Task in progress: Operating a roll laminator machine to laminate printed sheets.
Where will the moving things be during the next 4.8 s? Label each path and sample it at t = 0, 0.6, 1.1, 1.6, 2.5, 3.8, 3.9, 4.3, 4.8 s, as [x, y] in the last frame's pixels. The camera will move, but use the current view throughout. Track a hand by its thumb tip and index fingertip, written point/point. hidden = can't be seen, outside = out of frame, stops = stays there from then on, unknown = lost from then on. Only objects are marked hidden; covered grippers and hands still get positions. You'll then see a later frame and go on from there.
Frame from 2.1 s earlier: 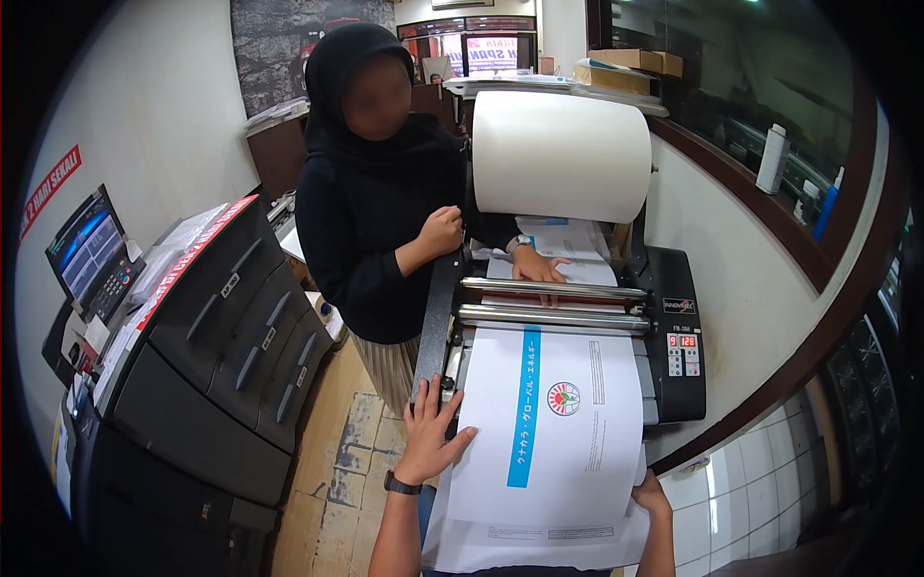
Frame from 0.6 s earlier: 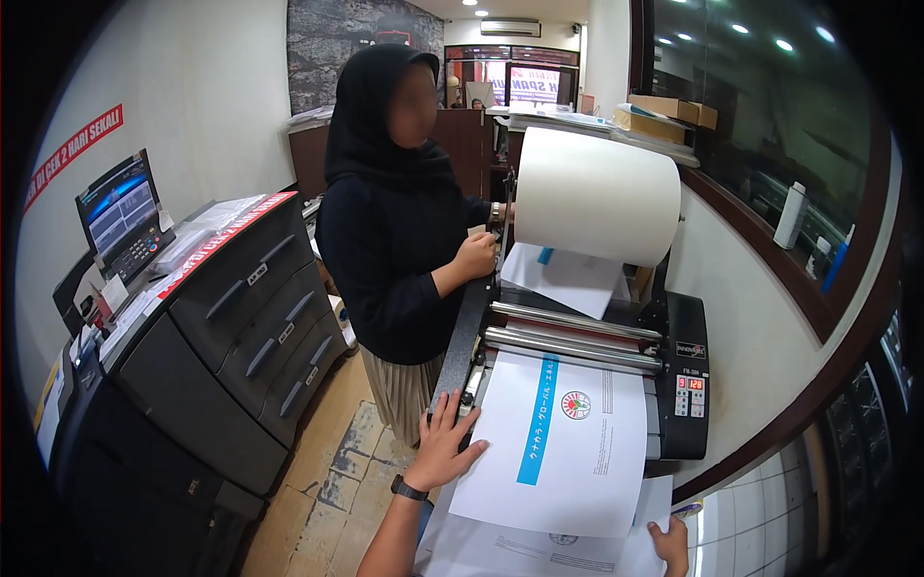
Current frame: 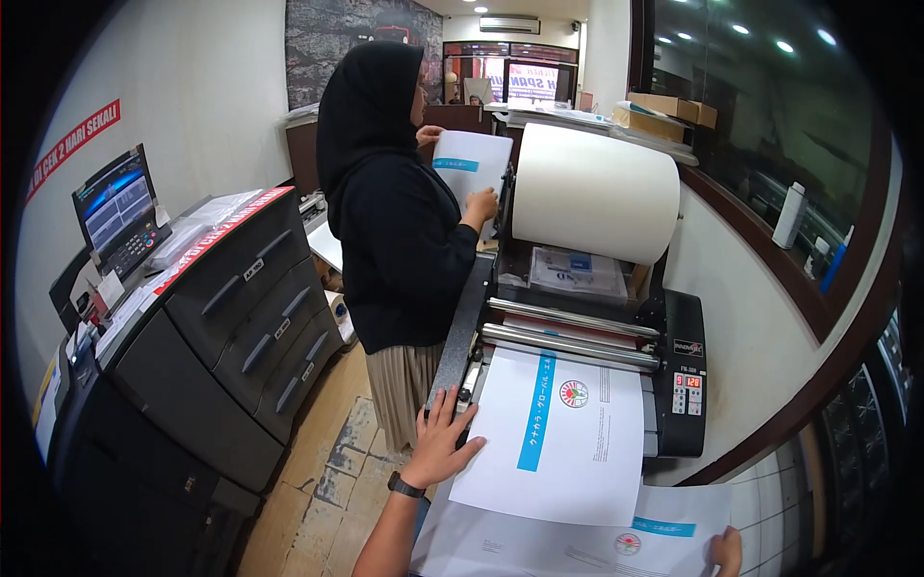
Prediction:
white printed sheet with blue stripe and round logo: [559, 410] [560, 399] [559, 390] [563, 382] [572, 351] stops
white printed sheet with blue stripe and round logo: [621, 545] [735, 530] hidden hidden [702, 563] [555, 575] [552, 557] [548, 512] [547, 492]
right hand: [719, 536]/[725, 530] [823, 514]/[834, 506] unknown

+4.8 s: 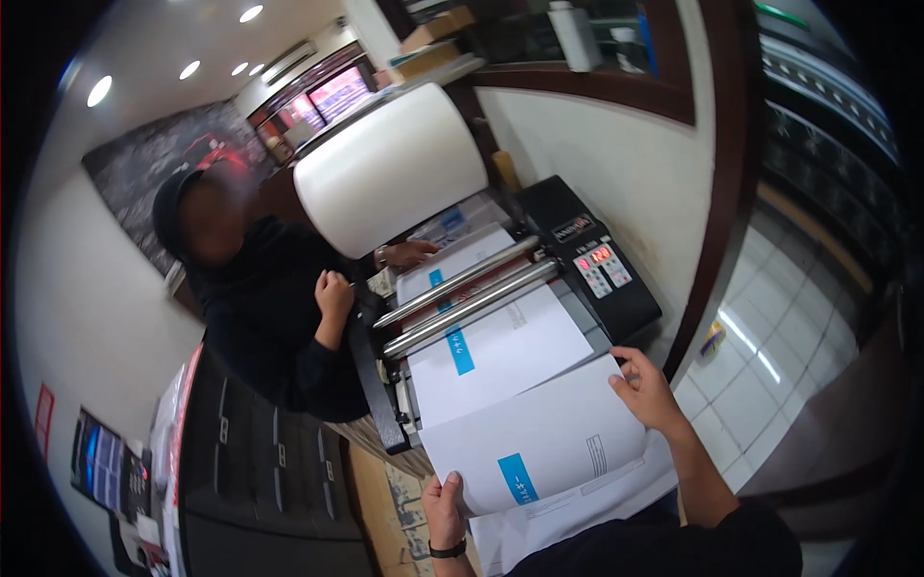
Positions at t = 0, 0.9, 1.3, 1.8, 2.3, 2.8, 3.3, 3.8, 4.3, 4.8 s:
white printed sheet with blue stripe and round logo: [537, 444] [533, 443] [530, 428] [516, 420] [520, 411] stops
left hand: [449, 472]/[457, 463] [455, 470]/[463, 461] [422, 448]/[412, 438] [422, 420]/[413, 407] [425, 423]/[429, 412] stops
right hand: [610, 378]/[611, 352] [584, 385]/[584, 364] [521, 428]/[521, 394] [507, 415]/[513, 374] [513, 400]/[518, 368] [515, 398]/[519, 366] [505, 390]/[511, 366] unknown

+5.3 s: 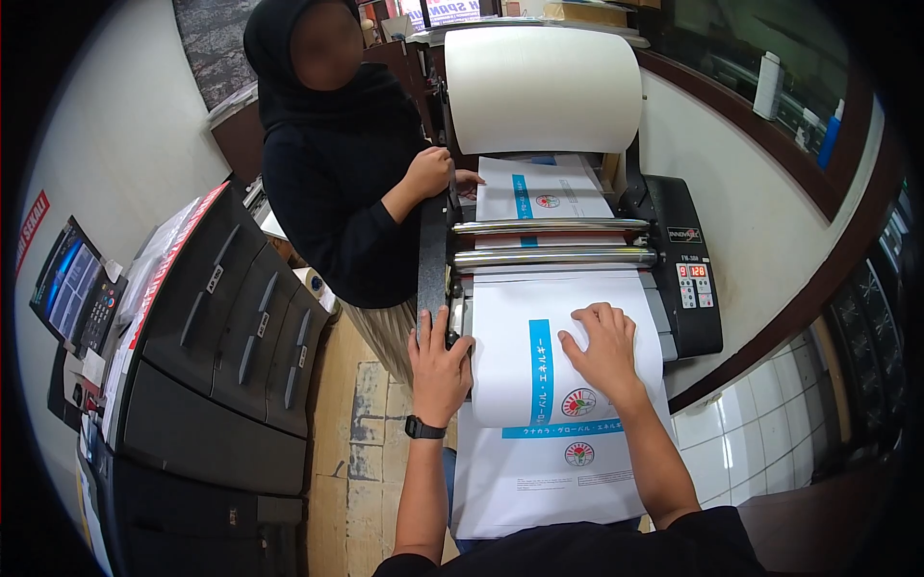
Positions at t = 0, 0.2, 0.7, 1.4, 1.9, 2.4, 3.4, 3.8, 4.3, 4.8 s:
white printed sheet with blue stripe and round logo: [566, 372] [566, 369] [569, 367] [574, 359] [580, 362] [578, 386] [575, 379] [575, 373] [559, 367] [585, 350]
white printed sheet with blue stripe and round logo: [575, 460] [575, 460] [575, 460] [575, 460] [578, 461] [642, 469] [782, 469] [784, 472] [781, 475] [778, 478]
left hand: [461, 353]/[468, 343] [461, 354]/[468, 344] [454, 350]/[464, 343] [444, 350]/[454, 338] [432, 343]/[444, 327] [436, 348]/[447, 333] [451, 352]/[463, 340] [448, 353]/[461, 342] [436, 367]/[446, 355] [464, 347]/[475, 336]
right hand: [565, 338]/[576, 318] [564, 334]/[576, 315] [558, 321]/[570, 303] [614, 397]/[618, 401] [667, 458]/[685, 451] [720, 465]/[727, 459] [856, 496]/[849, 507] unknown

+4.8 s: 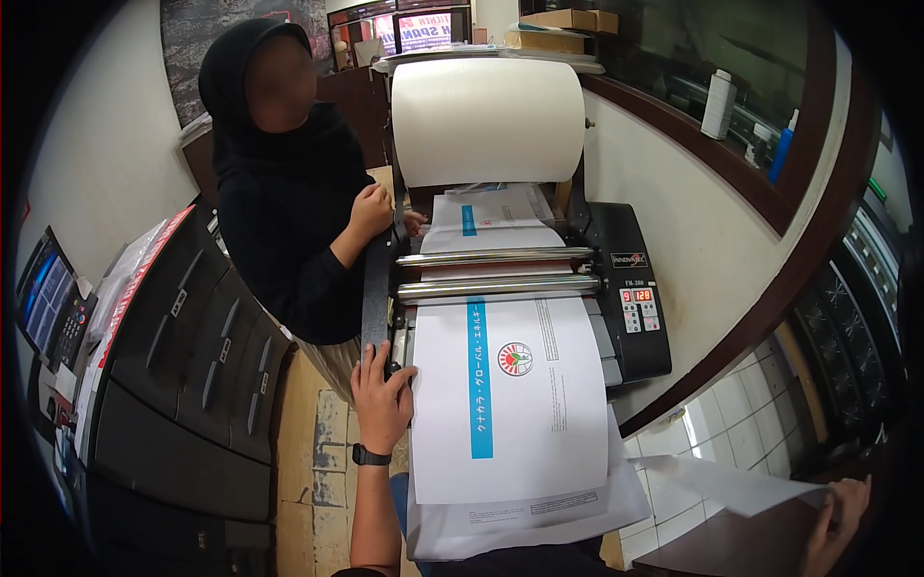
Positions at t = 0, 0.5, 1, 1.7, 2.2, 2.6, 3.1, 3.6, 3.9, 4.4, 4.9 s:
white printed sheet with blue stripe and round logo: [510, 382] [496, 378] [495, 372] [498, 359] [491, 351] [475, 330] stops
white printed sheet with blue stripe and round logo: [736, 486] [675, 525] [642, 537] [561, 509] [506, 517] [512, 507] [499, 491] [489, 458] [502, 458] [497, 456] [505, 460]
left hand: [401, 384]/[410, 373] [390, 391]/[401, 379] [382, 394]/[392, 383] [388, 390]/[397, 378] [393, 390]/[402, 378] [352, 445]/[367, 444] [438, 512]/[447, 513] [428, 468]/[440, 471] [422, 434]/[433, 431] [417, 430]/[429, 424] [414, 424]/[424, 413]
right hand: [830, 500]/[842, 479] [765, 551]/[759, 539] outside/[731, 576] [572, 565]/[563, 561] [557, 527]/[546, 516] [539, 495]/[531, 460] [537, 475]/[538, 434] [537, 455]/[548, 391] [524, 483]/[520, 458] [554, 443]/[560, 421] [589, 437]/[586, 446]

